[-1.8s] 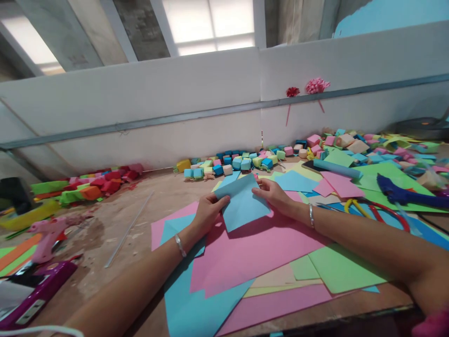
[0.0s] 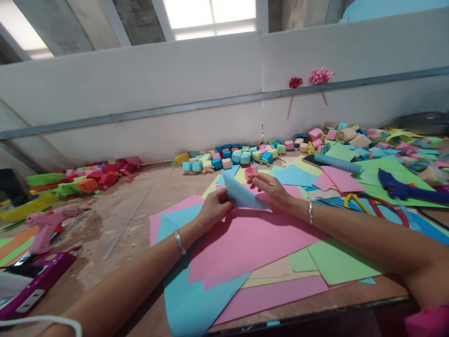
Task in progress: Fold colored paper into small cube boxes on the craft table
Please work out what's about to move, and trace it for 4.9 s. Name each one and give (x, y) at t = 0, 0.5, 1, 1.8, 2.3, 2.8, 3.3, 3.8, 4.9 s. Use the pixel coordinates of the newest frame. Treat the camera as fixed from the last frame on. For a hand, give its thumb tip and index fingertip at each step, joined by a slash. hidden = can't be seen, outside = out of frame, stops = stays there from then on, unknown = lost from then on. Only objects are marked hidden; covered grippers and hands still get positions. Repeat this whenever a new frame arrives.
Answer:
light blue square paper: (242, 195) (247, 201) (249, 197) (250, 194) (251, 203) (253, 206) (253, 208) (252, 208) (263, 213)
left hand: (237, 204)/(237, 198) (242, 208)/(243, 203) (242, 200)/(240, 202) (240, 198)/(239, 201) (245, 205)/(239, 210) (246, 207)/(238, 214) (246, 203)/(238, 214) (245, 205)/(238, 213) (255, 211)/(248, 219)
right hand: (254, 182)/(247, 180) (246, 194)/(247, 196) (249, 186)/(255, 193) (251, 183)/(255, 191) (249, 186)/(255, 193) (251, 181)/(254, 189) (253, 178)/(259, 188) (253, 178)/(255, 184) (255, 182)/(257, 186)

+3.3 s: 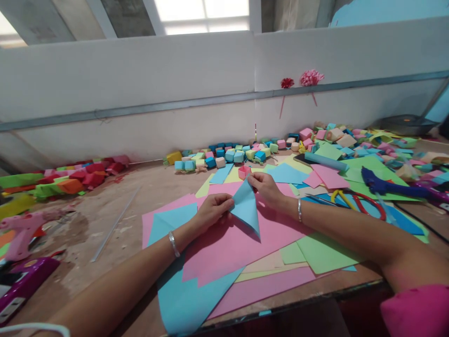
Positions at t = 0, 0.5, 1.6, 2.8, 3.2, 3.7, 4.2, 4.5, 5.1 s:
light blue square paper: (246, 206) (245, 206) (255, 210) (249, 218) (243, 217) (226, 203) (221, 199) (221, 199) (210, 186)
left hand: (239, 201)/(231, 212) (238, 203)/(232, 212) (248, 208)/(242, 217) (237, 195)/(232, 206) (230, 191)/(223, 204) (215, 184)/(211, 194) (209, 182)/(206, 191) (209, 182)/(207, 190) (192, 177)/(192, 176)
right hand: (246, 177)/(252, 187) (246, 177)/(248, 183) (248, 181)/(250, 185) (237, 195)/(244, 200) (234, 201)/(248, 208) (234, 199)/(244, 206) (237, 200)/(247, 207) (240, 198)/(249, 206) (242, 206)/(248, 217)

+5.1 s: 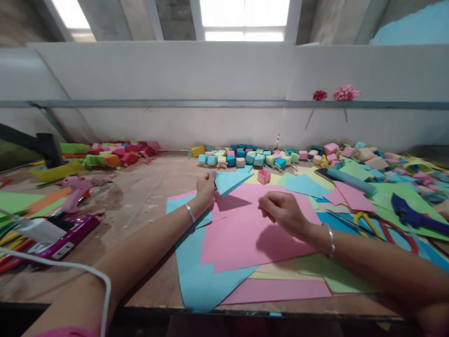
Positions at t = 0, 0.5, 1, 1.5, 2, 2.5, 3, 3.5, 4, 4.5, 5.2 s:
light blue square paper: (229, 182) (236, 187) (243, 193) (246, 197) (254, 187) (253, 189) (253, 189) (253, 194) (254, 190) stops

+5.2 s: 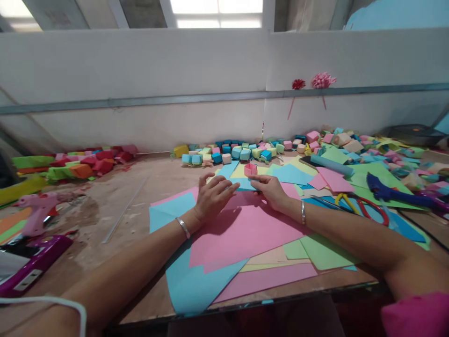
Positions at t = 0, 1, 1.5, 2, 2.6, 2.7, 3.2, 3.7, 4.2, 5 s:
light blue square paper: (242, 185) (240, 197) (240, 202) (241, 203) (244, 202) (246, 202) (242, 204) (245, 201) stops
left hand: (235, 191)/(239, 187) (232, 189)/(235, 188) (233, 195)/(237, 195) (232, 196)/(237, 199) (237, 199)/(243, 202) (237, 201)/(244, 202) (237, 203)/(245, 204) (237, 202)/(246, 201) (237, 201)/(249, 201) (236, 202)/(251, 201)
right hand: (250, 182)/(247, 178) (251, 184)/(250, 189) (251, 191)/(251, 194) (250, 193)/(252, 195) (251, 193)/(252, 195) (251, 194)/(252, 195) (250, 196)/(247, 202) (265, 201)/(261, 192) (263, 197)/(260, 188) (261, 202)/(250, 188)

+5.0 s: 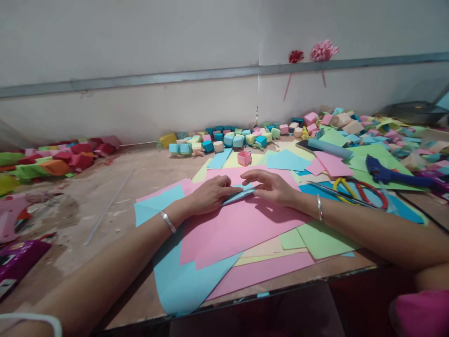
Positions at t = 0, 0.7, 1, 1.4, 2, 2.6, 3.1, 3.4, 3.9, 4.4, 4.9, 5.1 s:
left hand: (229, 193)/(245, 192) (231, 194)/(244, 194) (231, 195)/(245, 192) (233, 196)/(245, 192) (230, 194)/(244, 193) (229, 193)/(244, 192) (238, 200)/(242, 189) (229, 204)/(239, 192) (216, 207)/(234, 198) (234, 199)/(234, 180) (232, 187)/(232, 177) (234, 188)/(237, 180)
right hand: (255, 193)/(243, 179) (247, 201)/(240, 194) (244, 214)/(241, 206) (240, 210)/(240, 205) (244, 210)/(245, 206) (249, 207)/(249, 204) (247, 207)/(250, 205) (248, 207)/(250, 205) (246, 213)/(245, 205) (257, 195)/(258, 195) (254, 188)/(247, 170) (257, 183)/(250, 182)

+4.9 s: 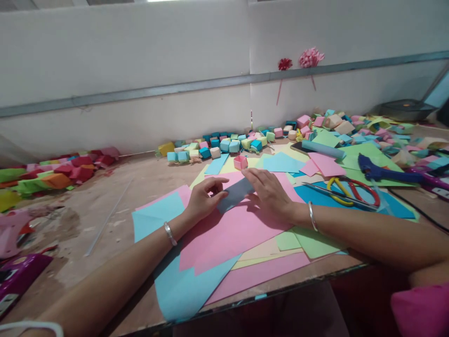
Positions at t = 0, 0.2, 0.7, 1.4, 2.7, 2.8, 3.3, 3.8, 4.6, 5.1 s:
light blue square paper: (235, 195) (235, 200) (229, 212) (233, 204) (235, 186) (237, 185) (237, 190) (239, 195) (240, 205) (241, 206)
left hand: (229, 192)/(229, 182) (230, 193)/(233, 185) (228, 201)/(244, 188) (237, 195)/(232, 187) (220, 177)/(229, 179) (225, 182)/(224, 168) (227, 187)/(225, 188) (226, 188)/(226, 192) (230, 197)/(232, 201) (230, 201)/(233, 201)
right hand: (250, 192)/(242, 175) (252, 187)/(246, 186) (255, 188)/(241, 188) (247, 215)/(238, 218) (249, 190)/(254, 191) (248, 191)/(254, 191) (251, 185)/(255, 184) (252, 184)/(252, 182) (252, 192)/(250, 195) (251, 194)/(252, 199)

